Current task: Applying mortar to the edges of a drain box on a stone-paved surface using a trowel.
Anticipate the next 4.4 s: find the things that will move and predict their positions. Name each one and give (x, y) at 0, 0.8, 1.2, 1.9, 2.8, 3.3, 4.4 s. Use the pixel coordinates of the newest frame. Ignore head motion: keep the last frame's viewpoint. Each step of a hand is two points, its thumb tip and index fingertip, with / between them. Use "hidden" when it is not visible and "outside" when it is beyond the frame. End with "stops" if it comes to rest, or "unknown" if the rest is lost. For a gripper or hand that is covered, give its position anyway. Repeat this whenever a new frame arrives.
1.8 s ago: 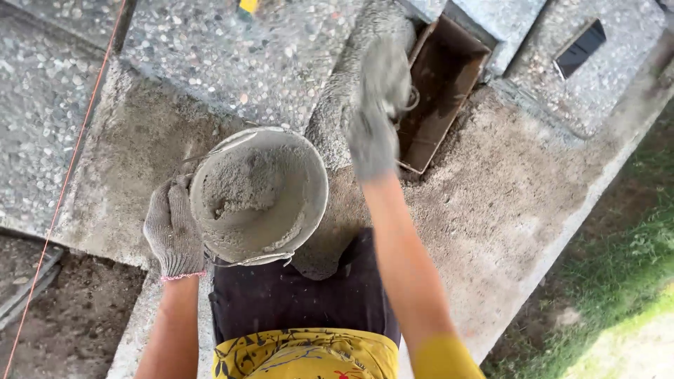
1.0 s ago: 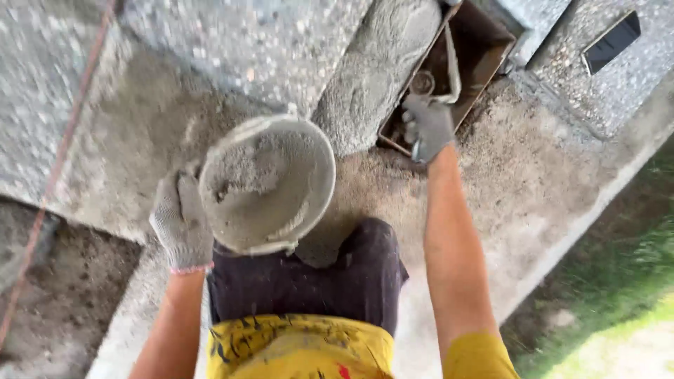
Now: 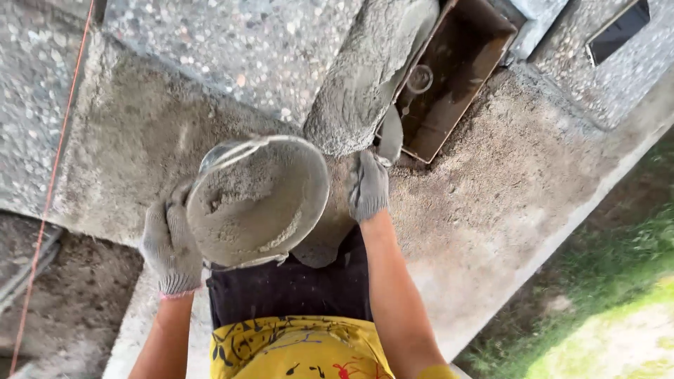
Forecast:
metal trowel: (389, 147) (415, 70) (429, 45) (386, 140) (370, 169) (378, 244) (266, 255)
dark mortar bucket with wire handle: (258, 201) (264, 208) (266, 206) (255, 208) (235, 231) (275, 231) (298, 242)
left hand: (173, 202)/(173, 187) (177, 217)/(187, 215) (179, 212)/(188, 213) (168, 219)/(174, 219) (162, 245)/(157, 267) (231, 222)/(216, 232) (276, 206)/(256, 205)
right hand: (361, 148)/(352, 163) (403, 44)/(398, 49) (390, 35)/(390, 51) (359, 163)/(363, 169) (354, 192)/(359, 195) (372, 264)/(370, 276) (269, 275)/(264, 275)

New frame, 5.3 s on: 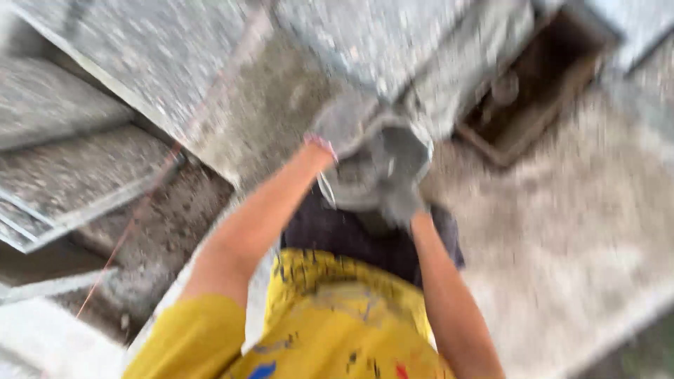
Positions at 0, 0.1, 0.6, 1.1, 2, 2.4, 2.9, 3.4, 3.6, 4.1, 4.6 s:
metal trowel: (385, 174) (385, 145) (375, 176) (400, 153) (380, 181) (420, 173) (463, 166) (410, 176) (385, 177) (419, 171) (467, 177)
dark mortar bucket with wire handle: (376, 161) (377, 159) (390, 161) (389, 167) (403, 154) (397, 138) (399, 150) (403, 154) (401, 155) (383, 145) (387, 147)
left hand: (389, 109)/(372, 115) (397, 108)/(377, 118) (403, 118)/(387, 114) (404, 126)/(383, 129) (419, 102)/(406, 82) (377, 83)/(365, 90) (386, 115)/(370, 121) (422, 143)/(407, 145) (406, 136)/(391, 140) (342, 107)/(336, 118) (363, 102)/(354, 121)
right hand: (385, 176)/(392, 192) (381, 160)/(378, 163) (371, 191)/(378, 203) (386, 189)/(391, 196) (407, 189)/(400, 195) (431, 200)/(438, 212) (452, 189)/(462, 197) (414, 180)/(420, 185) (387, 188)/(392, 189) (432, 209)/(434, 217) (464, 204)/(464, 214)

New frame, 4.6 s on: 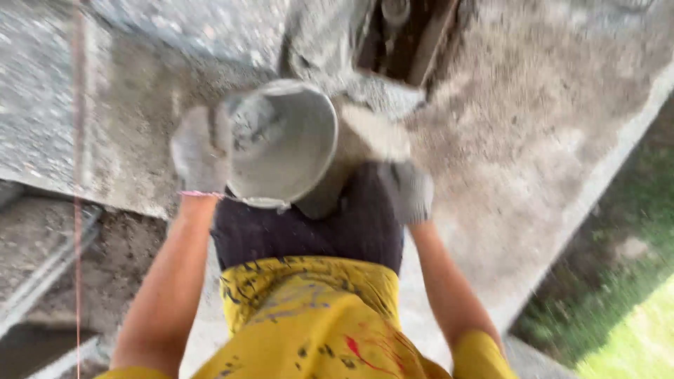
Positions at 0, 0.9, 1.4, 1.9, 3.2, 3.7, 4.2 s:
metal trowel: (381, 139) (289, 150) (297, 184) (305, 157) (276, 192) (376, 131) (381, 117)
dark mortar bucket with wire handle: (277, 143) (284, 160) (291, 163) (293, 169) (290, 161) (163, 129) outside
left hand: (226, 107)/(229, 129) (278, 111)/(259, 120) (285, 117)/(264, 120) (282, 126)/(269, 129) (242, 133)/(237, 137) (78, 187)/(88, 196) outside
right hand: (386, 169)/(392, 178) (293, 172)/(295, 175) (302, 146)/(300, 153) (292, 177)/(301, 177) (293, 192)/(295, 212) (375, 160)/(385, 161) (364, 144)/(374, 157)

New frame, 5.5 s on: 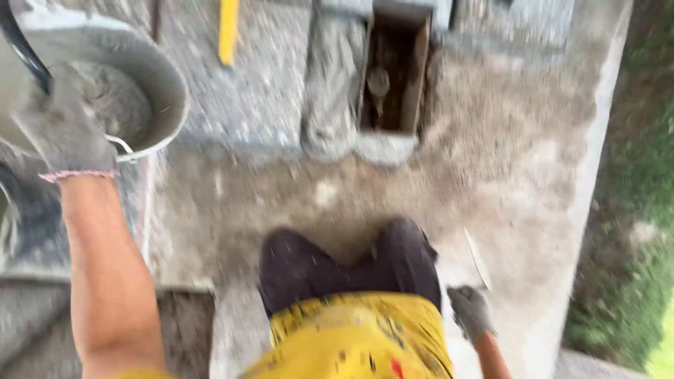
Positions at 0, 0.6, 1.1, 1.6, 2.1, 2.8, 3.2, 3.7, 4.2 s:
metal trowel: (476, 272) (504, 275) (429, 219) (340, 201) (360, 214) (396, 198) (462, 129) (402, 179) (335, 212)
dark mortar bucket with black handle grip: (93, 89) (402, 229) (376, 213) (355, 203) (361, 205) (352, 196) (340, 196) (336, 192) (332, 199)
left hand: (70, 69)/(74, 93) (363, 232)/(361, 240) (329, 204)/(322, 216) (325, 208)/(314, 224) (336, 214)/(324, 217) (320, 202)/(316, 220) (306, 206)/(297, 222) (310, 194)/(298, 209) (313, 204)/(302, 214)
right hand: (449, 289)/(457, 304) (480, 292)/(480, 299) (434, 244)/(440, 252) (367, 202)/(373, 205) (369, 234)/(377, 236) (416, 213)/(411, 228) (445, 148)/(438, 149) (405, 202)/(413, 210) (347, 223)/(361, 226)

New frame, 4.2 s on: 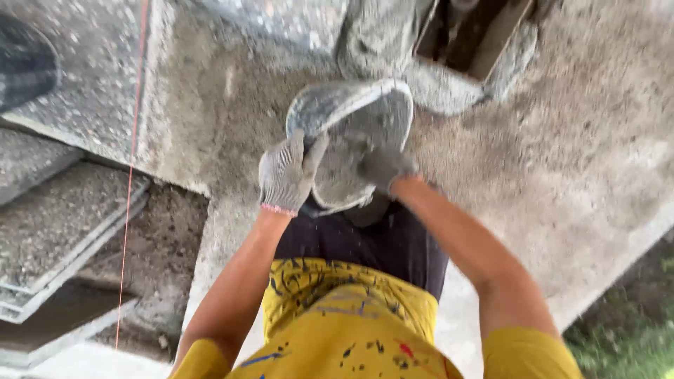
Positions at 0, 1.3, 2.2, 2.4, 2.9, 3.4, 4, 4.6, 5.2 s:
metal trowel: (354, 154) (611, 30) (349, 155) (347, 140) (350, 168) (367, 134) (382, 138) (369, 187) (348, 174)
dark mortar bucket with black handle grip: (351, 142) (361, 124) (340, 144) (344, 150) (355, 151) (358, 149) (356, 150) (355, 152) (369, 143)
left hand: (324, 142)/(309, 149) (322, 120)/(307, 130) (316, 105)/(291, 107) (327, 114)/(302, 108) (340, 115)/(313, 112) (342, 123)/(318, 121) (346, 143)/(323, 136) (356, 139)/(327, 147) (361, 130)/(333, 136)
right hand: (363, 171)/(378, 178) (548, 50)/(547, 56) (369, 146)/(360, 152) (343, 137)/(336, 142) (344, 178)/(347, 188) (354, 155)/(357, 153) (355, 169)/(355, 185) (380, 182)/(373, 192) (358, 183)/(364, 195)

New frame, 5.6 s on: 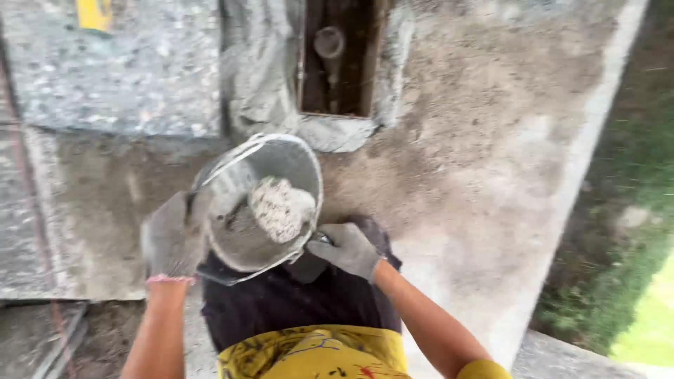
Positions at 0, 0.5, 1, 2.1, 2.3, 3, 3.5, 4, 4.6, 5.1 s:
metal trowel: (290, 214) (409, 27) (335, 191) (282, 214) (399, 142) (347, 167) (246, 178) (291, 156) (386, 176) (214, 212)
dark mortar bucket with black handle grip: (259, 203) (259, 205) (246, 220) (261, 211) (243, 207) (133, 221) (112, 249) (96, 236) (111, 234) (154, 232)
left hand: (214, 193)/(201, 213) (214, 199)/(208, 218) (217, 202)/(204, 221) (199, 222)/(192, 227) (174, 215)/(170, 242) (65, 277)/(77, 314) (69, 278)/(83, 298) (18, 285)/(41, 290) (89, 301)/(82, 288) (143, 244)/(132, 259)
right hand: (312, 241)/(321, 245) (390, 58)/(389, 58) (335, 219)/(346, 224) (308, 239)/(315, 247) (373, 180)/(363, 197) (340, 196)/(348, 216) (244, 184)/(239, 192) (294, 190)/(287, 194) (370, 182)/(365, 190) (224, 215)/(233, 216)

